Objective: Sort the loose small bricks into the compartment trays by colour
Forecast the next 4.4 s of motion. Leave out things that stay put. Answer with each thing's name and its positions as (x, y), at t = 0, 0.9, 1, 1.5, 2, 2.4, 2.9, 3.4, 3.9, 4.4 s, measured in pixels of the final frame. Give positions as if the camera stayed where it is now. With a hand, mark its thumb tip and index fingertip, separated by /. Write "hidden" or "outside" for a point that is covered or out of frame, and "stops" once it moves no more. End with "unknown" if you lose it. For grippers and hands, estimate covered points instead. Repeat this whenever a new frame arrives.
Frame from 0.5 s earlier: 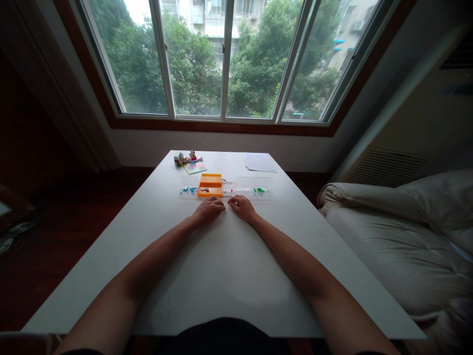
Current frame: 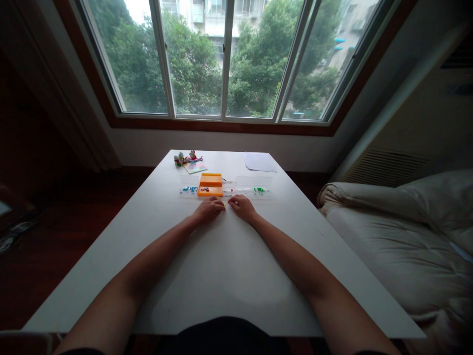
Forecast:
small dark brick: hidden hidden hidden hidden hidden hidden (222, 205) (217, 187) stops
left hand: (221, 210)/(227, 212) (202, 189)/(207, 188) (200, 189)/(204, 185) (207, 196)/(211, 194) (213, 201)/(216, 200) (212, 201)/(216, 200) (211, 201)/(215, 200) (212, 201)/(215, 201) (223, 213)/(225, 213) (220, 205)/(220, 206)
right hand: (231, 203)/(229, 204) (230, 203)/(228, 204) (230, 203)/(228, 204) (229, 205)/(226, 203) (225, 208)/(221, 202) (227, 208)/(224, 209) (224, 206)/(223, 206) (219, 187)/(217, 187) (235, 191)/(233, 191) (229, 196)/(227, 197)

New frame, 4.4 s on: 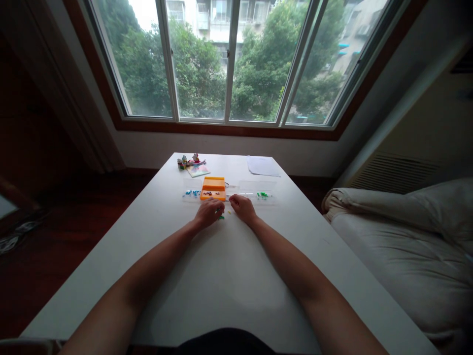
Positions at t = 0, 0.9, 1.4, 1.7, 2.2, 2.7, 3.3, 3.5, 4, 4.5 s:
small blue brick: (220, 207) (194, 191) (194, 192) hidden hidden hidden hidden hidden hidden hidden
small white brick: hidden hidden hidden (227, 209) (231, 201) (250, 190) hidden hidden hidden hidden
left hand: (222, 210)/(223, 212) (193, 191)/(195, 190) (194, 194)/(195, 188) (196, 194)/(198, 191) (197, 195)/(200, 193) (202, 198)/(205, 196) (204, 200)/(208, 199) stops
right hand: (232, 202)/(230, 202) (234, 209)/(231, 210) (230, 211)/(228, 210) (230, 211)/(228, 212) (233, 203)/(230, 205) (252, 190)/(250, 187) (232, 204)/(229, 205) (225, 211)/(221, 210) (226, 210)/(224, 211) (229, 204)/(225, 204)

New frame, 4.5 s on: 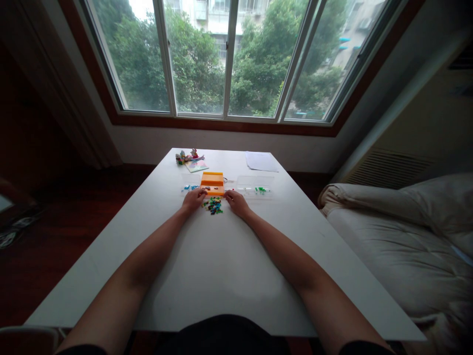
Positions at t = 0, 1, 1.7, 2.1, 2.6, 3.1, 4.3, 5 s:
left hand: (204, 195)/(208, 194) (204, 197)/(207, 191) (204, 196)/(207, 191) (203, 195)/(207, 191) (207, 198)/(211, 196) (207, 198)/(210, 199) (219, 207)/(223, 201) (218, 203)/(222, 199)
right hand: (228, 198)/(224, 198) (224, 191)/(222, 186) (223, 201)/(221, 201) (223, 202)/(221, 202) (227, 196)/(227, 195) (224, 201)/(222, 201) (227, 190)/(225, 184) (229, 201)/(223, 199)

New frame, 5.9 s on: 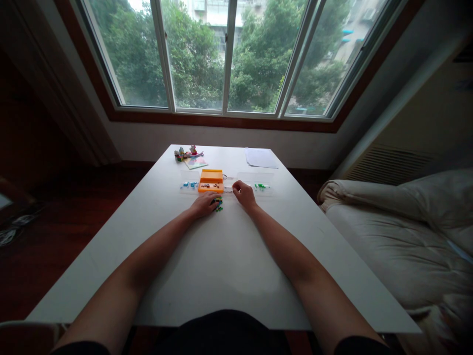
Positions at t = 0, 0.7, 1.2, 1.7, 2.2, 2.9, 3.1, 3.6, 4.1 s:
left hand: (218, 203)/(222, 198) (218, 200)/(220, 196) (220, 199)/(219, 196) (222, 201)/(225, 197) (218, 197)/(220, 198) (217, 196)/(219, 199) (217, 196)/(219, 199) (215, 197)/(218, 199) (211, 189)/(216, 191)

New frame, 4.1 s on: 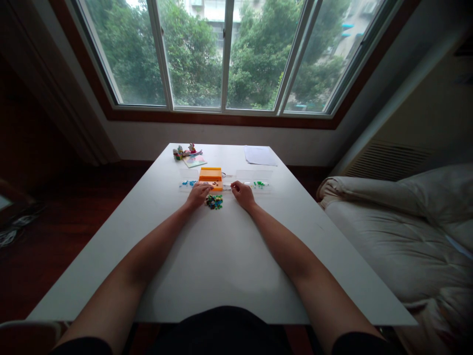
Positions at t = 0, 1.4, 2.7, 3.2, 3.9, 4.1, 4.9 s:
small green brick: hidden (227, 191) (257, 180) hidden hidden hidden hidden
small green brick: hidden hidden hidden hidden (219, 191) (222, 190) (257, 183)
left hand: (210, 188)/(215, 189) (203, 200)/(205, 198) (205, 193)/(206, 192) (206, 190)/(207, 189) (219, 193)/(217, 193) (217, 190)/(216, 191) (200, 200)/(203, 197)
right hand: (234, 189)/(231, 188) (230, 194)/(226, 192) (259, 179)/(259, 175) (241, 184)/(238, 183) (220, 194)/(220, 193) (223, 192)/(222, 191) (262, 180)/(261, 180)

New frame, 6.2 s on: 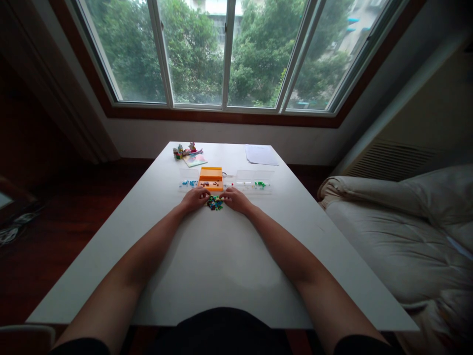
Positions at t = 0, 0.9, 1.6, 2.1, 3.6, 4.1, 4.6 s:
small green brick: hidden hidden hidden hidden (221, 199) (225, 192) (250, 178)
right hand: (224, 200)/(220, 199) (225, 198)/(220, 200) (225, 201)/(222, 200) (229, 199)/(223, 198) (224, 200)/(221, 201) (227, 193)/(225, 195) (249, 179)/(249, 173)

